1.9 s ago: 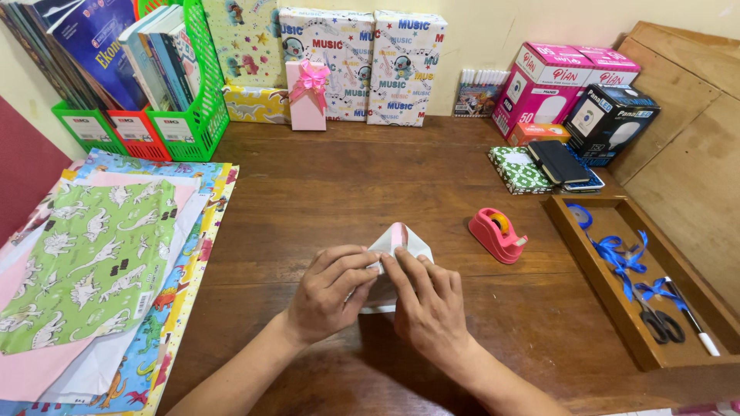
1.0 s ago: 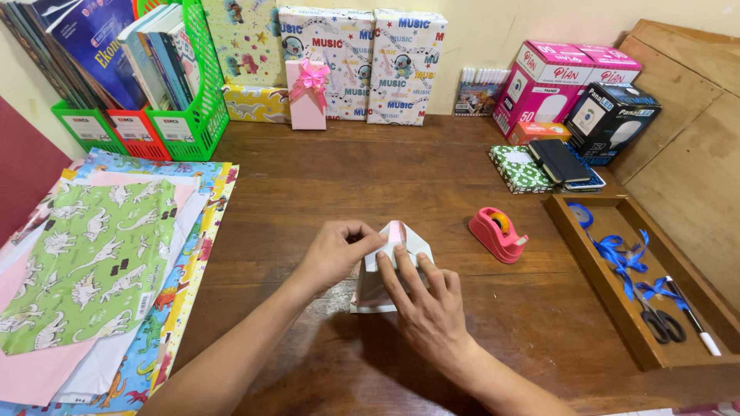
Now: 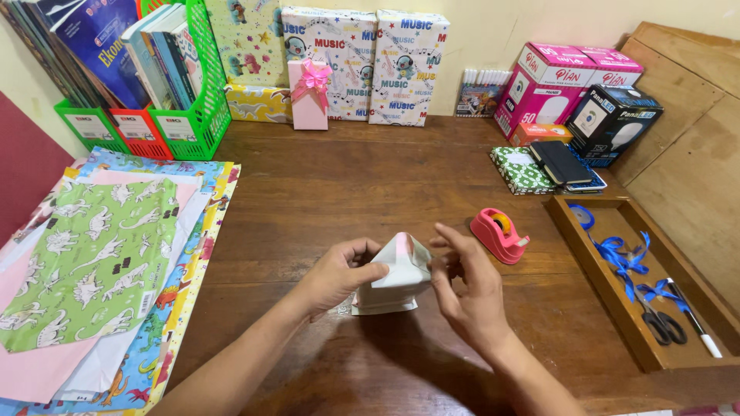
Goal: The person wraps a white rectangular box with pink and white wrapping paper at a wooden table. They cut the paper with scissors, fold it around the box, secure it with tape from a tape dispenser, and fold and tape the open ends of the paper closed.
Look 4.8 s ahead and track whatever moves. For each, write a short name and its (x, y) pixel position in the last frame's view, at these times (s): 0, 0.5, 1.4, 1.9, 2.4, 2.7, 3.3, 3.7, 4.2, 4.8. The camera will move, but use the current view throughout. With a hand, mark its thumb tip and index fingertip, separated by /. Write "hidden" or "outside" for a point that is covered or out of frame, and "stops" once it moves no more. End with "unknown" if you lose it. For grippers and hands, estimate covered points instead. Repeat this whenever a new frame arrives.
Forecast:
box wrapped in white and pink paper: (391, 275) (392, 277) (389, 282) (394, 284) (397, 287) (417, 292) stops
left hand: (384, 267)/(387, 263) (383, 262)/(377, 264) (378, 280)/(382, 257) (382, 283)/(395, 270) (377, 277)/(401, 266) (399, 286)/(417, 279) (414, 274)/(408, 266) (414, 276)/(398, 280) (415, 266)/(400, 266) (418, 269)/(416, 264)
right hand: (429, 267)/(436, 226) (416, 259)/(410, 254) (420, 280)/(406, 253) (428, 279)/(411, 266) (429, 260)/(416, 248) (439, 270)/(414, 249) (435, 286)/(442, 262) (435, 274)/(442, 281) (437, 273)/(439, 268) (434, 274)/(437, 268)

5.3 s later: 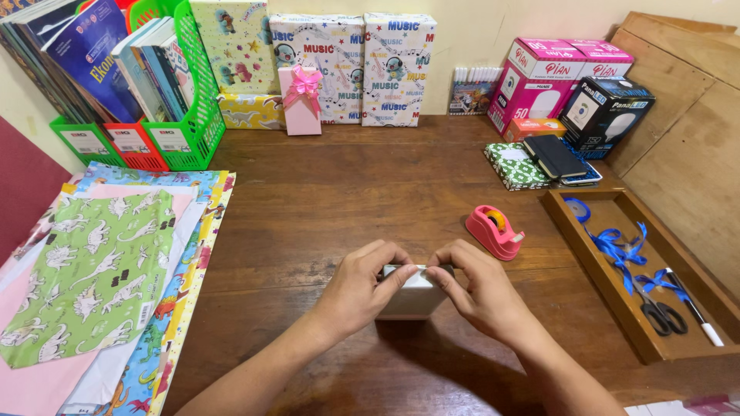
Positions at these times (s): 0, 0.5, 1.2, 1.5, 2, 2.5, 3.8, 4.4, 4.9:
box wrapped in white and pink paper: (413, 292) (414, 294) (416, 312) (418, 311) (416, 299) stops
left hand: (413, 268)/(407, 266) (410, 269)/(404, 263) (406, 308)/(402, 297) (412, 307)/(404, 298) (412, 299)/(403, 287) (413, 301)/(404, 289) (411, 298)/(403, 288) (406, 286)/(396, 281) (403, 285)/(401, 286)
right hand: (431, 273)/(437, 267) (427, 270)/(427, 268) (430, 300)/(425, 298) (431, 314)/(431, 294) (429, 302)/(437, 285) (430, 303)/(439, 296) (426, 297)/(430, 288) (426, 290)/(424, 295) (437, 284)/(423, 286)

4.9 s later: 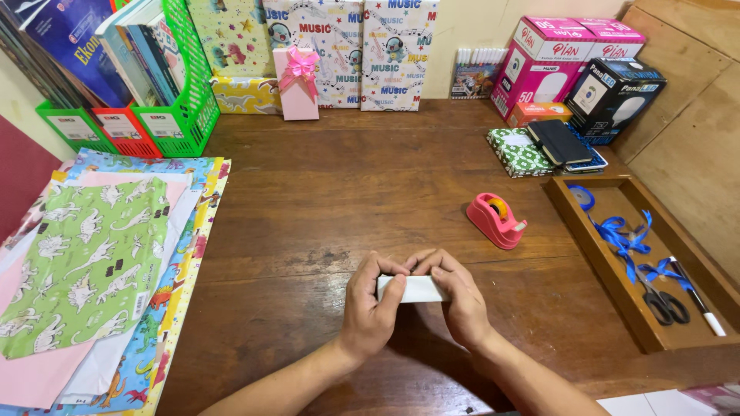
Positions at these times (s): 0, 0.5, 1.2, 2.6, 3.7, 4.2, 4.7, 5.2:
box wrapped in white and pink paper: (414, 289) (411, 285) (412, 282) (412, 278) (409, 266) stops
left hand: (402, 277)/(400, 277) (405, 279)/(398, 269) (408, 267)/(398, 271) (407, 264)/(398, 263) (397, 247)/(395, 245) (396, 241)/(394, 240) stops
right hand: (436, 275)/(422, 277) (424, 280)/(424, 272) (425, 275)/(423, 268) (424, 265)/(422, 262) (473, 233)/(463, 219) (516, 219)/(518, 220) (521, 220)/(517, 225) (532, 227)/(529, 233)

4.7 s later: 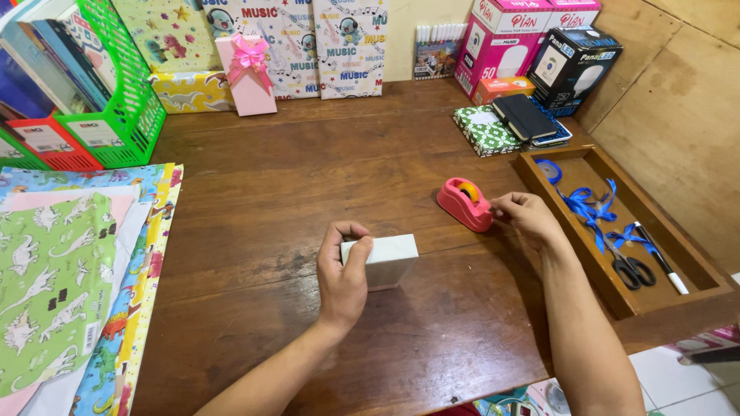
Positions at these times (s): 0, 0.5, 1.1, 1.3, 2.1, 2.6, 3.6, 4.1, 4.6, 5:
right hand: (494, 201)/(491, 206) (505, 207)/(503, 213) (512, 212)/(507, 217) (521, 192)/(511, 200) (508, 196)/(509, 208) (509, 207)/(505, 210) (501, 212)/(507, 209) (493, 216)/(486, 208) (492, 222)/(485, 208) (454, 244)/(430, 203)

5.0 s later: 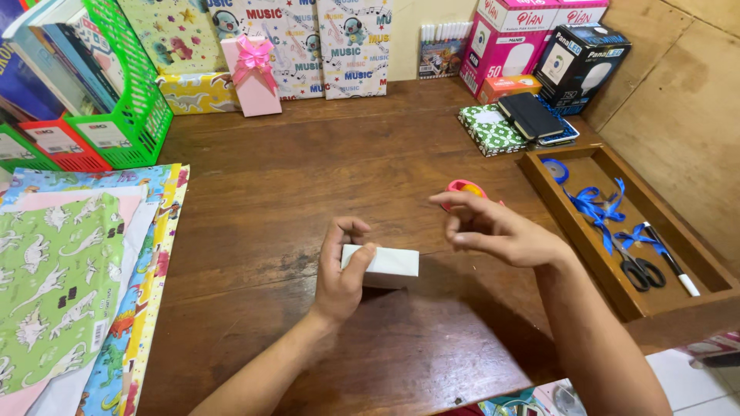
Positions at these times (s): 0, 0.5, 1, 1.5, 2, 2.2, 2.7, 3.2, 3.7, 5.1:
box wrapped in white and pink paper: (384, 266) (391, 265) (393, 265) (393, 263) (384, 266) (378, 272) (356, 253) (359, 252) (364, 216) (368, 247)
left hand: (371, 248)/(366, 232) (376, 239)/(367, 214) (378, 242)/(369, 216) (379, 238)/(366, 223) (372, 247)/(362, 229) (361, 252)/(356, 232) (311, 198)/(322, 205) (327, 221)/(322, 206) (316, 219)/(310, 188) (369, 262)/(364, 230)
right hand: (458, 244)/(433, 203) (389, 251)/(337, 210) (390, 251)/(333, 206) (394, 250)/(346, 202) (389, 257)/(352, 237) (379, 267)/(346, 245) (389, 274)/(381, 226) (387, 264)/(394, 225) (418, 212)/(412, 211) (400, 258)/(408, 245)

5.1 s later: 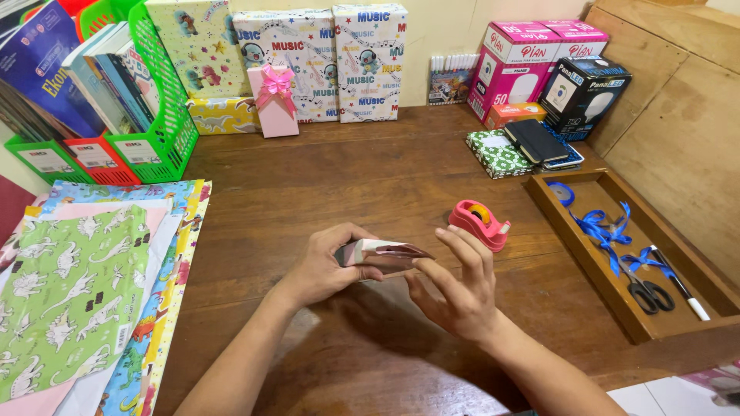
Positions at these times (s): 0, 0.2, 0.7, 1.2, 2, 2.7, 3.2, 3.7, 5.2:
box wrapped in white and pink paper: (379, 259) (385, 263) (394, 261) (373, 253) (379, 245) (388, 266) (385, 296) (377, 282) (381, 280)
left hand: (380, 273)/(375, 243) (389, 283)/(380, 249) (399, 280)/(384, 249) (385, 266)/(382, 248) (379, 260)/(358, 232) (408, 278)/(388, 247) (396, 280)/(376, 285) (379, 285)/(366, 285) (360, 299)/(362, 277)
right hand: (410, 269)/(419, 256) (410, 273)/(414, 253) (408, 275)/(415, 255) (399, 292)/(407, 262) (428, 253)/(448, 233) (399, 284)/(417, 257) (385, 313)/(394, 293) (395, 310)/(387, 288) (406, 304)/(399, 275)

